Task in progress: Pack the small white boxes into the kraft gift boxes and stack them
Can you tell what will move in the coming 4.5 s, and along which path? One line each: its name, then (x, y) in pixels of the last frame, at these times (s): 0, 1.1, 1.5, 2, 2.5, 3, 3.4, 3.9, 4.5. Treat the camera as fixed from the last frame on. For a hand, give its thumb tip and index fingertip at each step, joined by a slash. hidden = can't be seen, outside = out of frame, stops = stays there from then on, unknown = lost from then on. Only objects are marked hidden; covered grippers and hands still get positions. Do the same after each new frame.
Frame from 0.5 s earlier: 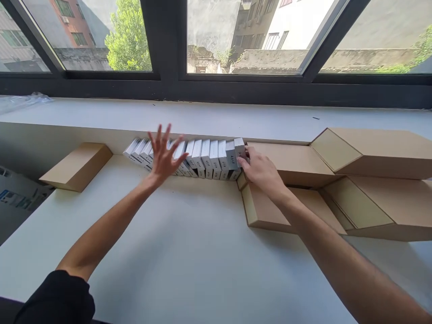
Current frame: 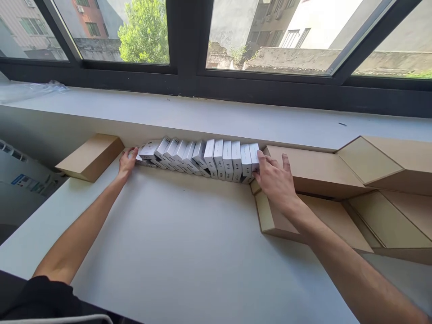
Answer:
bunch of small white boxes: (233, 157) (235, 153) (227, 151) stops
small white box: hidden hidden hidden (169, 153) (167, 138) (172, 144) (172, 146) stops
right hand: (256, 170)/(256, 151) (217, 160)/(213, 148) (206, 164)/(201, 145) (207, 162)/(204, 147) (208, 161)/(207, 147) (208, 162)/(204, 146) (207, 165)/(202, 143) (211, 162)/(208, 144) (211, 160)/(205, 146)

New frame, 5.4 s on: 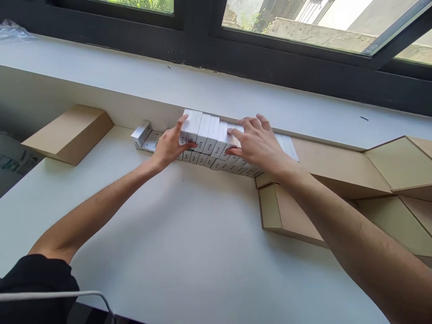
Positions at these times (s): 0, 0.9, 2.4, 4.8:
bunch of small white boxes: (285, 146) (285, 146) (285, 146) (254, 149)
small white box: (141, 133) (143, 132) (158, 136) hidden
small white box: (153, 140) (160, 138) (146, 160) hidden
left hand: (195, 145)/(185, 114) (149, 137)/(139, 122) (155, 145)/(156, 132) (174, 148)/(167, 129)
right hand: (224, 146)/(225, 129) (173, 150)/(167, 152) (151, 174)/(151, 165) unknown

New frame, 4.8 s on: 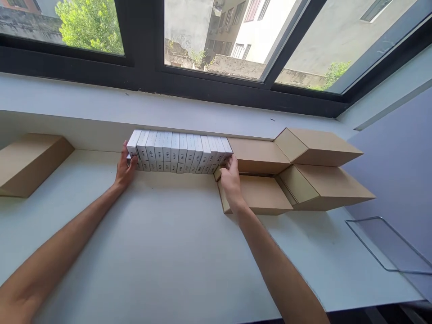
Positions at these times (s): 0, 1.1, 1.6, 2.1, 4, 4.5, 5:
bunch of small white boxes: (208, 149) (207, 147) (213, 145) (212, 142) (203, 146) stops
kraft gift box: (258, 194) (258, 194) (258, 194) (258, 194) (258, 194) (258, 194) (231, 209)

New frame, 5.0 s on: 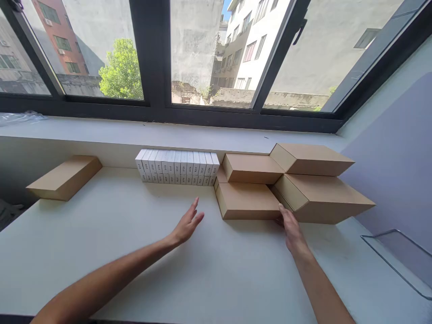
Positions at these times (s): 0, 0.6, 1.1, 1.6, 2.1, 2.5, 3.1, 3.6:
kraft gift box: (219, 212) (186, 233) (182, 244) (185, 236) (188, 239) (184, 235) (184, 238) (187, 234)
small white box: (215, 162) (215, 162) (215, 162) (214, 158) (221, 155) (185, 207) (151, 246) (156, 247)
left hand: (203, 211)/(199, 197) (163, 232)/(152, 232) (131, 223)/(143, 215) (159, 193)/(162, 189) (162, 199)/(163, 191) (160, 198)/(160, 189) (160, 197)/(160, 189) (158, 195)/(158, 190)

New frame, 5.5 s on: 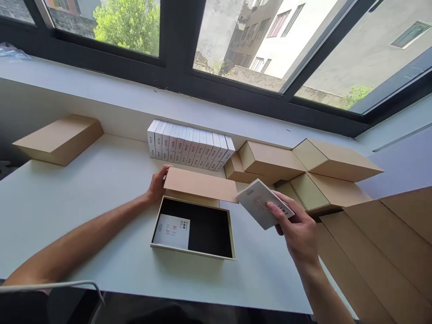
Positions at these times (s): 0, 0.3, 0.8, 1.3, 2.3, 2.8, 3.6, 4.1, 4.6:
small white box: (263, 203) (181, 230) (172, 229) stops
small white box: (229, 147) (229, 147) (229, 147) (233, 145) (208, 241) (205, 236) (209, 245) stops
small white box: hidden hidden hidden (223, 162) (223, 162) (223, 162) (223, 162) (226, 165) (237, 221)
right hand: (266, 208)/(264, 196) (192, 226)/(187, 210) (180, 237)/(176, 210) (228, 146)/(234, 138) (231, 266)/(216, 249) (218, 250)/(206, 248) (236, 162)/(233, 165) (233, 161)/(231, 157) (258, 240)/(248, 245)

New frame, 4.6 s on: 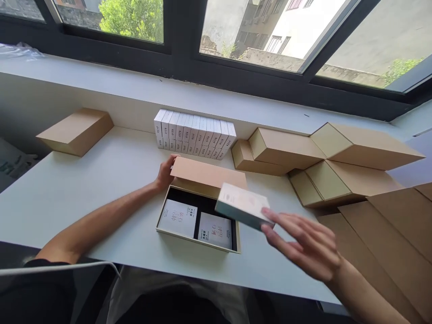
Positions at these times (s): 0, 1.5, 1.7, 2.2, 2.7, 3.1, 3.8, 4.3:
kraft gift box: (200, 210) (211, 227) (214, 219) (70, 103) (87, 113) stops
kraft gift box: (285, 148) (285, 148) (285, 148) (285, 148) (285, 148) (285, 148) (300, 146) (300, 145)
left hand: (181, 167)/(180, 162) (169, 246)/(181, 220) (177, 240)/(198, 199) (66, 124)/(55, 97) (106, 128)/(110, 131) (191, 189)/(191, 192) (188, 194)/(186, 199) (187, 194)/(185, 198)

